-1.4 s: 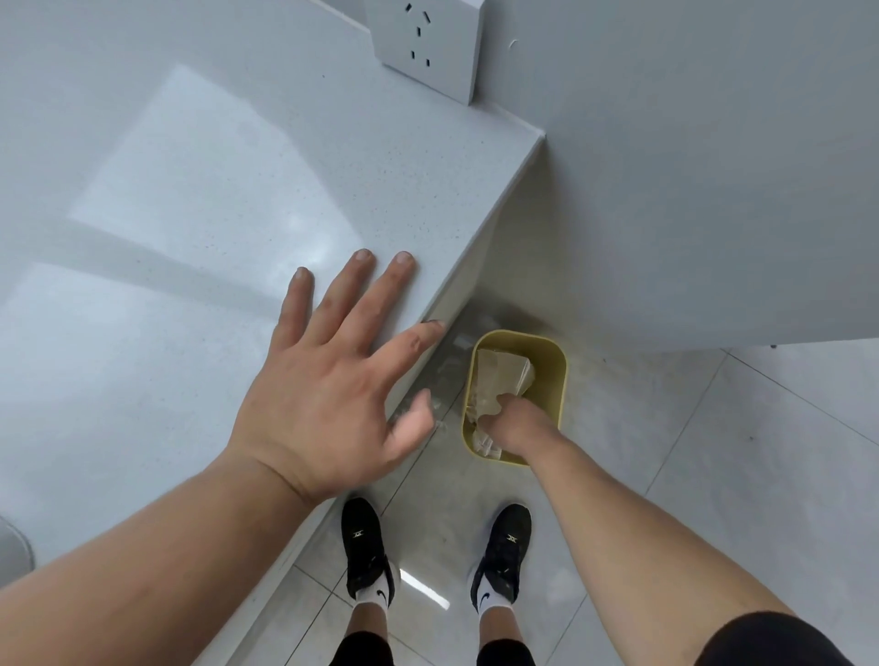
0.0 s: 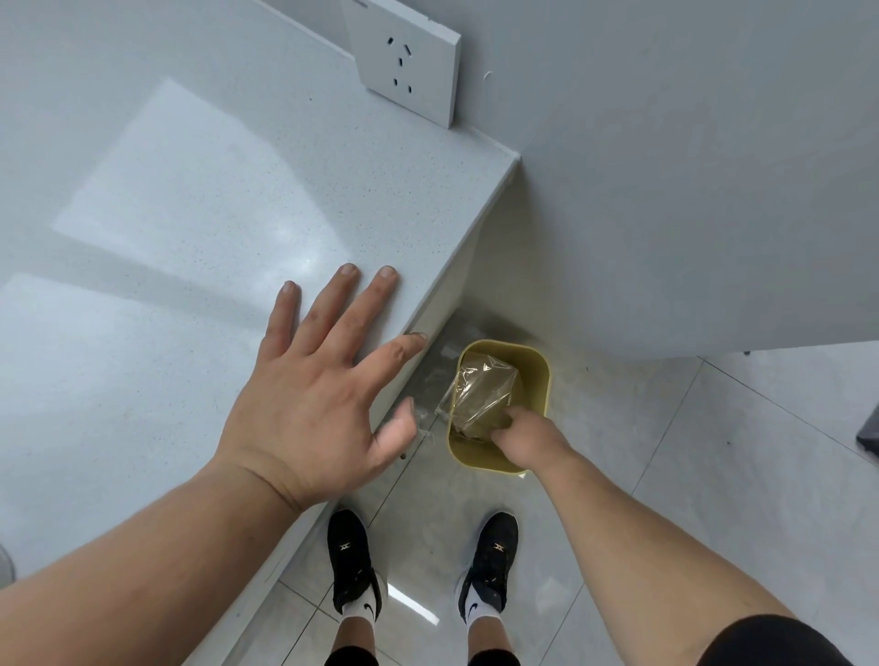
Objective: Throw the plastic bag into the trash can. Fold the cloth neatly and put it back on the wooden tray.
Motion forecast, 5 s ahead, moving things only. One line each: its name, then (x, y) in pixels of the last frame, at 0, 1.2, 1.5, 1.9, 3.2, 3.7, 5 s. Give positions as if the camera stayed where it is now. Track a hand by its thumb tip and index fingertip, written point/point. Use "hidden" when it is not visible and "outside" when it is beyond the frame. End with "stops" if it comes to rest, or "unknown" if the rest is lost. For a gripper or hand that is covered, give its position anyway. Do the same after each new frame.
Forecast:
clear plastic bag: (482, 395) (488, 421) (488, 421) (488, 421) hidden hidden hidden
left hand: (405, 399)/(408, 335) (414, 412)/(412, 339) (446, 424)/(429, 307) (474, 497)/(401, 233) unknown
right hand: (490, 427)/(500, 423) (540, 481)/(541, 428) (561, 451)/(581, 369) (649, 505)/(667, 237) unknown

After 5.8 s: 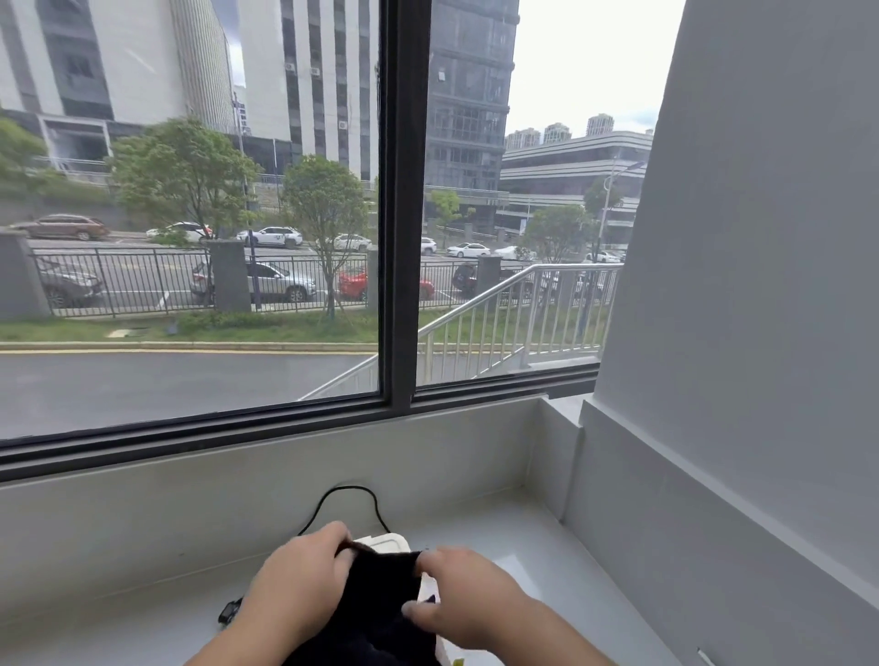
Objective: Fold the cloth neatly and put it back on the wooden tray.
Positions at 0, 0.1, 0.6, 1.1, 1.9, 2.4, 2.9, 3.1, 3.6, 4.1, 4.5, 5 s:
dark navy cloth: (374, 611) (368, 598) (348, 566) (296, 586) (212, 604) (164, 568) (30, 526) (27, 537) outside outside outside (44, 599)
left hand: (352, 544)/(349, 555) (357, 530)/(365, 538) (346, 456)/(361, 463) (300, 436)/(302, 457) (177, 439)/(171, 464) (93, 474)/(85, 506) outside/(110, 540) outside/(45, 512) outside outside/(9, 526) outside outside
right hand: (405, 605)/(412, 575) (402, 580)/(415, 549) (371, 536)/(369, 526) (342, 478)/(330, 499) (230, 472)/(201, 518) (181, 471)/(150, 496) (100, 417)/(60, 438) (106, 417)/(69, 440) (85, 474)/(69, 497) outside (43, 432)/(2, 449) (217, 527)/(215, 501)

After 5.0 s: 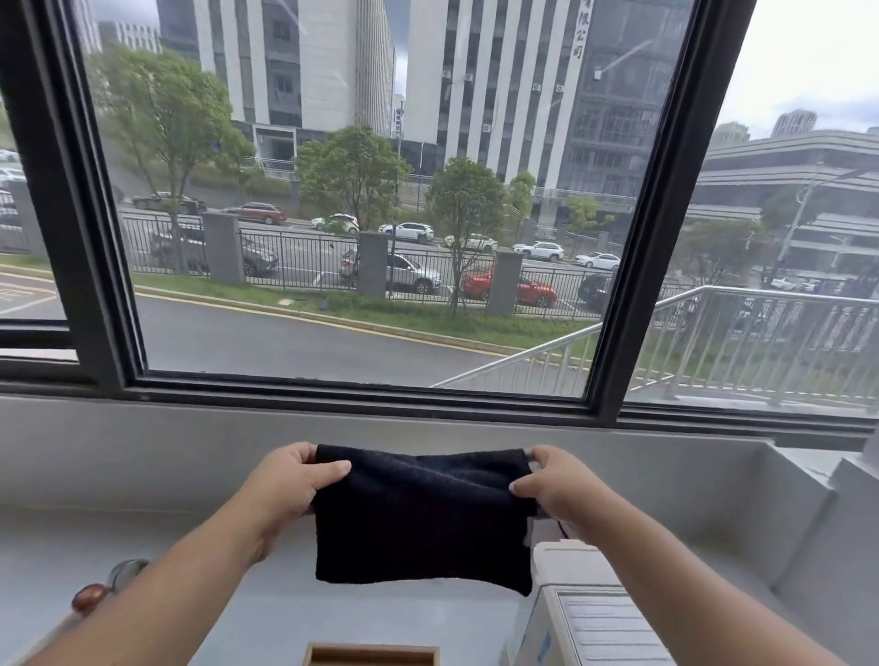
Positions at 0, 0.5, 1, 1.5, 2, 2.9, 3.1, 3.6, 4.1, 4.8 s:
dark navy cloth: (423, 516) (404, 523) (392, 519) (367, 557) (365, 549) (395, 550) (391, 547) (385, 555) (378, 558) (370, 564)
left hand: (343, 473)/(342, 470) (305, 486)/(302, 499) (320, 541)/(299, 524) (380, 498)/(390, 502) (356, 452)/(391, 472) (372, 500)/(388, 499) (364, 511)/(377, 494) (351, 524)/(327, 481) (340, 547)/(353, 493) (340, 525)/(356, 504)
right hand: (519, 496)/(509, 472) (486, 462)/(484, 464) (386, 434)/(391, 439) (355, 437)/(366, 448) (445, 456)/(396, 520) (401, 513)/(377, 495) (414, 518)/(383, 495) (409, 525)/(432, 449) (410, 551)/(407, 490) (421, 558)/(409, 551)

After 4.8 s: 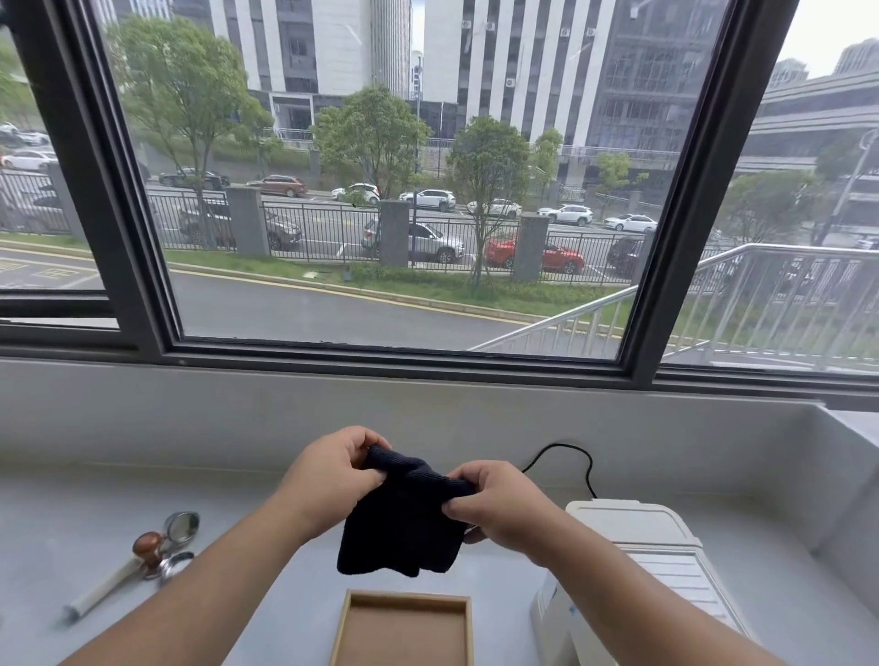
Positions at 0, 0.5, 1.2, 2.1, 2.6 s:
dark navy cloth: (404, 516) (425, 508) (406, 541) (400, 664) (399, 664)
left hand: (372, 478)/(387, 458) (384, 462)/(384, 467) (389, 520)/(391, 509) (365, 657)/(364, 623) (368, 653)/(361, 625)
right hand: (453, 511)/(441, 504) (446, 473)/(425, 462) (428, 543)/(419, 507) outside/(421, 635) (439, 659)/(438, 634)

